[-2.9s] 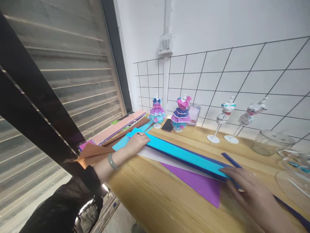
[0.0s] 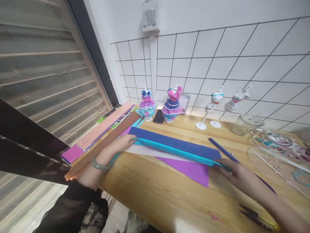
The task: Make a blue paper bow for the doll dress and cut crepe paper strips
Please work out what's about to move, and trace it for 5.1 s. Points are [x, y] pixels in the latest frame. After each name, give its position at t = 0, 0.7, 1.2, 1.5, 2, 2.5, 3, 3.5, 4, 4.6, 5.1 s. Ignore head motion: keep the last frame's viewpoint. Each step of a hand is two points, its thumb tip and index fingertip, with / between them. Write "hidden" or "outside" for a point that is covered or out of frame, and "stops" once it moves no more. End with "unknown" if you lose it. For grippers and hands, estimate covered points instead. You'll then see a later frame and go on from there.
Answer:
turquoise crepe paper sheet: [173, 152] [183, 164] [179, 163] [179, 162] [178, 163] [176, 162] [176, 163] [176, 162] [175, 157] stops
left hand: [136, 141]/[137, 143] [147, 146]/[148, 140] [179, 165]/[176, 163] [177, 162]/[177, 162] [175, 159]/[175, 155] [171, 160]/[175, 155] [172, 158]/[173, 156] [169, 152]/[172, 152] [171, 156]/[172, 153] [172, 158]/[169, 145] [162, 151]/[158, 139]
right hand: [217, 168]/[212, 167] [222, 165]/[219, 158] [194, 175]/[189, 171] [195, 174]/[189, 169] [196, 170]/[191, 167] [186, 168]/[178, 168] [192, 165]/[190, 164] [206, 161]/[200, 156] [203, 151]/[198, 146] [201, 175]/[194, 169] [204, 174]/[197, 166]

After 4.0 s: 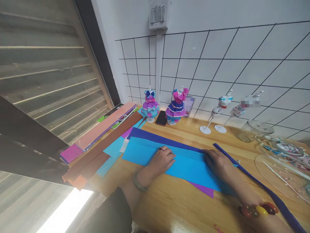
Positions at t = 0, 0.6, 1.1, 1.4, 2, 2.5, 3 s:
left hand: [174, 161]/[175, 158] [175, 163]/[171, 148] [165, 155]/[160, 142] [152, 148]/[148, 138] [145, 141]/[142, 134] stops
right hand: [208, 157]/[202, 151] [204, 183]/[197, 176] [208, 182]/[200, 172] [207, 183]/[199, 173] [198, 180]/[203, 162] stops

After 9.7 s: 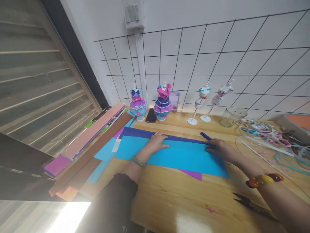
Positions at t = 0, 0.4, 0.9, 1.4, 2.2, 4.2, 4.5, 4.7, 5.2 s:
turquoise crepe paper sheet: [167, 153] [166, 154] [166, 158] [166, 157] [165, 153] [174, 153] [173, 152] [170, 151] [168, 150]
left hand: [170, 148]/[168, 138] [166, 149]/[162, 140] [159, 150]/[158, 147] [155, 146]/[160, 147] [151, 159]/[155, 159] [129, 135]/[126, 138] [129, 135]/[128, 137] [129, 134]/[127, 136] [129, 133]/[127, 134]
right hand: [207, 149]/[204, 145] [211, 153]/[208, 150] [217, 157]/[211, 147] [215, 157]/[207, 155] [221, 176]/[211, 171] unknown

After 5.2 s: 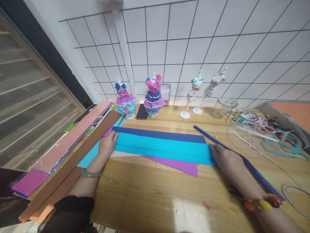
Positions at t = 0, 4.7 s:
left hand: [118, 134]/[116, 135] [164, 167]/[164, 150]

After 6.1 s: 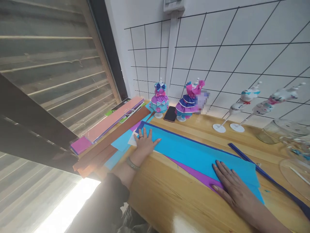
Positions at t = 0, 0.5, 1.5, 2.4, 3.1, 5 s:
turquoise crepe paper sheet: [191, 154] [191, 154] [191, 154] [190, 150] [190, 148] [190, 167]
right hand: [213, 189]/[212, 166] [217, 186]/[217, 165] [223, 185]/[222, 165] [224, 142]/[220, 141] [223, 143]/[219, 136] [249, 168]/[241, 164]

